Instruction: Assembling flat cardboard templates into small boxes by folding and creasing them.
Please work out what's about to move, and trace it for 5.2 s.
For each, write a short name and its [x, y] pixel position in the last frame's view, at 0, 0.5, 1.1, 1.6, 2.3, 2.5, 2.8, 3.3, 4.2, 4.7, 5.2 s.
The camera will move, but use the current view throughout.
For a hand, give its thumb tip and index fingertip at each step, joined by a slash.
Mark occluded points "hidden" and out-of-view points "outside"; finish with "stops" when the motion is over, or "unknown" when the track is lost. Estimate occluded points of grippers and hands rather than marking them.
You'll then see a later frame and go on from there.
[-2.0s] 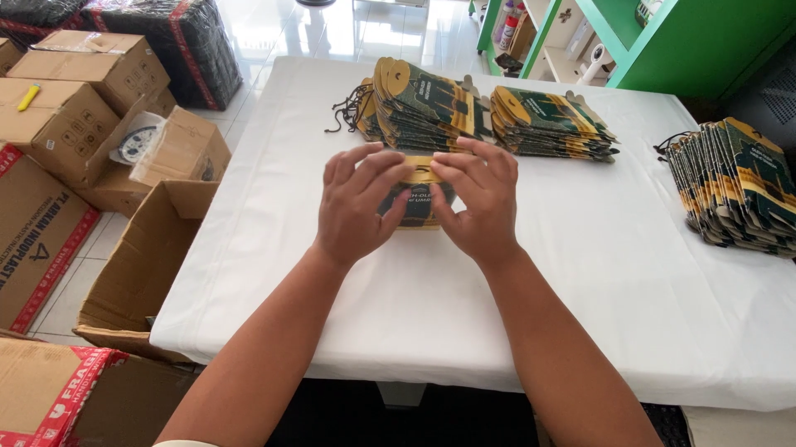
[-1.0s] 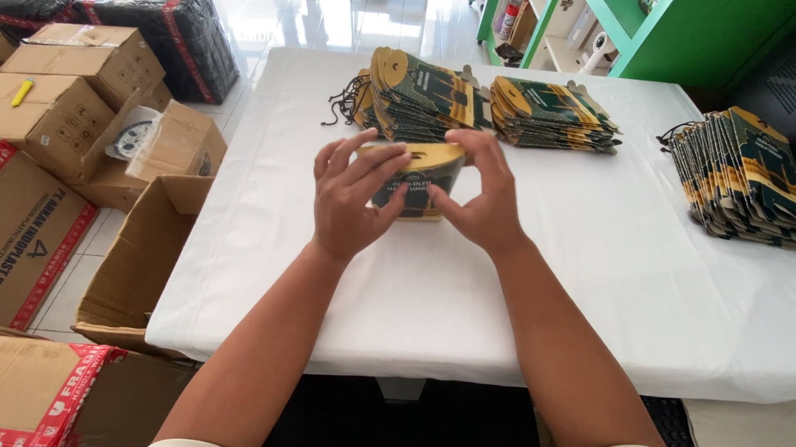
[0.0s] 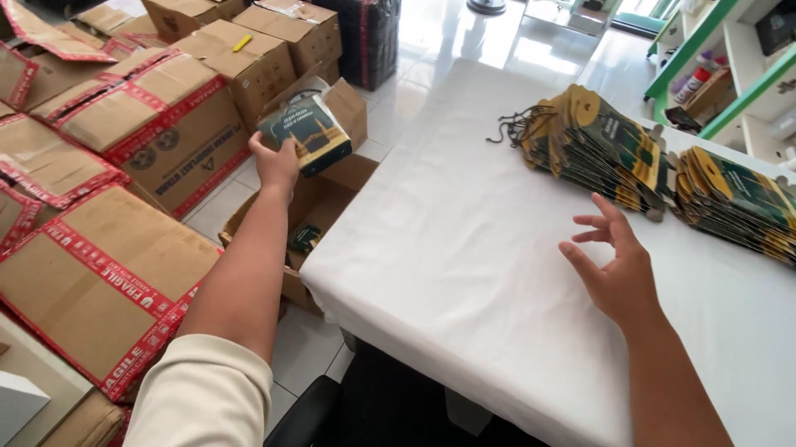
green and gold gift box template: [746, 190] [746, 190] [761, 190] [795, 196] [577, 204] [590, 206] [587, 212] [586, 219] [592, 230] [597, 219] [588, 226]
left hand: [296, 143]/[264, 133] [458, 132]/[446, 96] [558, 235]/[559, 213] [563, 234]/[562, 212] [568, 186]/[571, 181] [584, 204]/[583, 181] [596, 220]/[588, 154] [608, 260]/[588, 157] [595, 215]/[605, 197] [588, 206]/[606, 204] [579, 211]/[575, 203]
right hand: [558, 247]/[593, 197] [550, 254]/[557, 231] [723, 203]/[752, 196] outside [595, 220]/[611, 207] [615, 219]/[630, 207] [613, 228]/[642, 183] [619, 230]/[663, 175] [638, 232]/[628, 213] [648, 227]/[634, 212] [636, 225]/[636, 218]

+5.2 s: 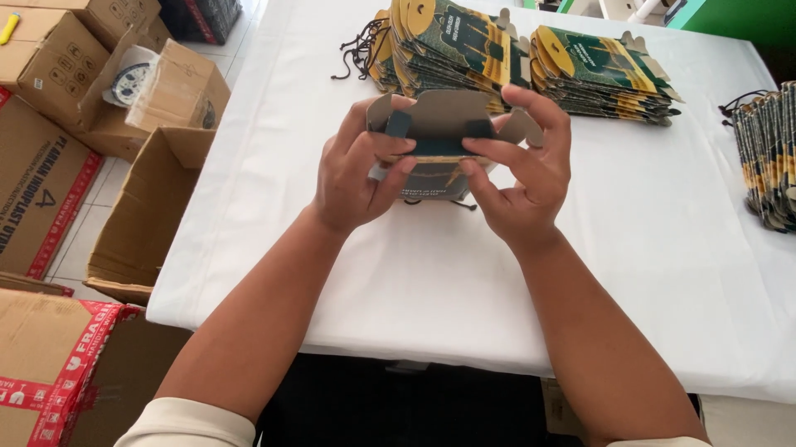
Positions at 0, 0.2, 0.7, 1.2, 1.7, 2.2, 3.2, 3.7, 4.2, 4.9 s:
green and gold gift box template: [438, 159] [437, 155] [437, 146] [443, 144] [446, 146] [437, 132] [445, 139] [441, 136] [435, 134] [463, 136]
left hand: [408, 155]/[401, 146] [388, 138]/[400, 136] [449, 202]/[459, 153] [437, 193]/[428, 151] [429, 187]/[428, 171] [405, 145]/[359, 58] [447, 191]/[441, 143] [441, 177]/[434, 154] [443, 181]/[424, 154] [428, 153]/[428, 127]
right hand: [469, 152]/[468, 143] [515, 154]/[479, 128] [463, 183]/[506, 142] [448, 182]/[447, 150] [444, 183]/[434, 165] [461, 163]/[495, 147] [466, 172]/[465, 154] [450, 168]/[454, 155] [450, 174]/[450, 154] [464, 152]/[472, 132]

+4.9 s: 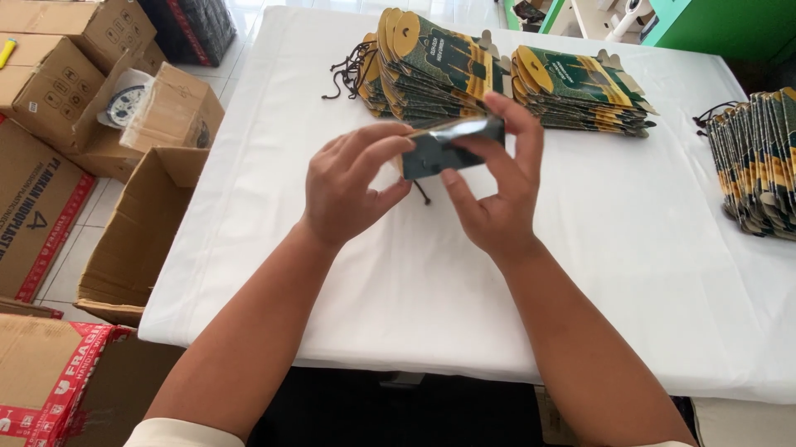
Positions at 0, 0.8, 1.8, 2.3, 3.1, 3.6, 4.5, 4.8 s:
green and gold gift box template: [445, 150] [443, 163] [432, 148] [423, 156] [409, 144] [422, 134] stops
left hand: [414, 167]/[411, 143] [421, 188]/[394, 186] [417, 170]/[382, 164] [422, 176]/[426, 156] [422, 170]/[412, 158] [405, 151]/[391, 121] [407, 169]/[368, 98] [442, 201]/[424, 116]
right hand: [447, 166]/[453, 147] [429, 173]/[447, 170] [473, 157]/[448, 133] [440, 159]/[439, 147] [429, 170]/[425, 139] [450, 153]/[455, 127] [434, 171]/[464, 132] [468, 176]/[448, 131]

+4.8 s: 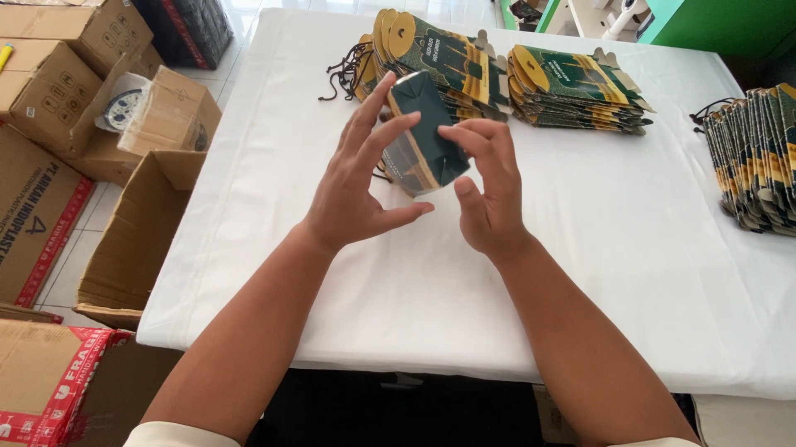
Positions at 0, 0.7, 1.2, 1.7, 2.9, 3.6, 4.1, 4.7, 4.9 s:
green and gold gift box template: [419, 137] [430, 159] [429, 159] [432, 162] [426, 163] [416, 100] [445, 119] [420, 164] [414, 167]
left hand: [439, 203]/[418, 118] [433, 204]/[413, 167] [434, 207]/[414, 164] [426, 209]/[423, 176] [423, 187]/[413, 139] [383, 147]/[336, 120] [412, 156]/[346, 81] [432, 200]/[393, 118] [417, 196]/[388, 121]
right hand: [463, 178]/[444, 133] [435, 175]/[445, 128] [433, 177]/[445, 125] [448, 160]/[466, 127] [440, 184]/[446, 142] [454, 140]/[543, 86] [497, 129]/[506, 114] [448, 175]/[517, 105] [463, 182]/[449, 155]

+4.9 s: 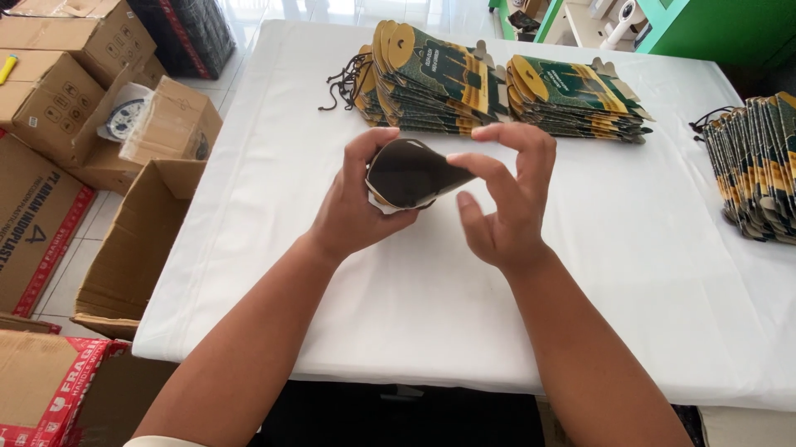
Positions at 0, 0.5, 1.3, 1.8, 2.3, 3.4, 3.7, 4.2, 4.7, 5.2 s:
left hand: [417, 205]/[388, 131] [418, 200]/[384, 131] [412, 193]/[366, 121] [428, 211]/[400, 141] [427, 199]/[383, 124] [413, 179]/[400, 154] [405, 169]/[406, 137] [397, 161]/[401, 133] [402, 166]/[404, 142] [402, 166]/[393, 146]
right hand: [464, 192]/[449, 165] [484, 159]/[455, 173] [460, 189]/[460, 165] [480, 180]/[478, 158] [449, 231]/[446, 153] [451, 165]/[458, 138] [451, 166]/[450, 139] [441, 178]/[438, 146] [437, 175]/[437, 140] [450, 170]/[454, 136]

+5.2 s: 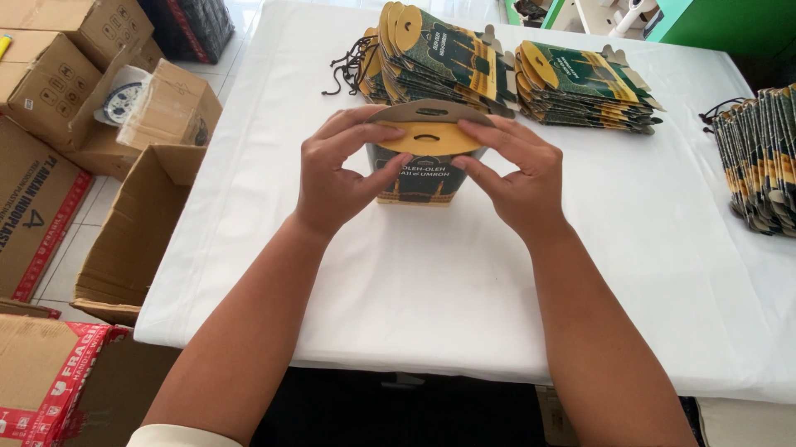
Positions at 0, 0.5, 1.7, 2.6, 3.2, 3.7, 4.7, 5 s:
green and gold gift box template: [423, 159] [426, 158] [427, 163] [432, 150] [433, 153] [435, 156] [416, 159] [412, 134]
left hand: [409, 152]/[401, 131] [411, 150]/[399, 99] [414, 147]/[428, 130] [415, 166]/[412, 142] [414, 168]/[414, 158] [419, 173]/[416, 161] [402, 138]/[351, 74] [383, 174]/[366, 113]
right hand: [458, 158]/[463, 123] [451, 155]/[467, 113] [453, 152]/[462, 125] [439, 165]/[450, 158] [438, 163]/[444, 148] [450, 159]/[452, 160] [426, 175]/[454, 110] [445, 157]/[454, 117]

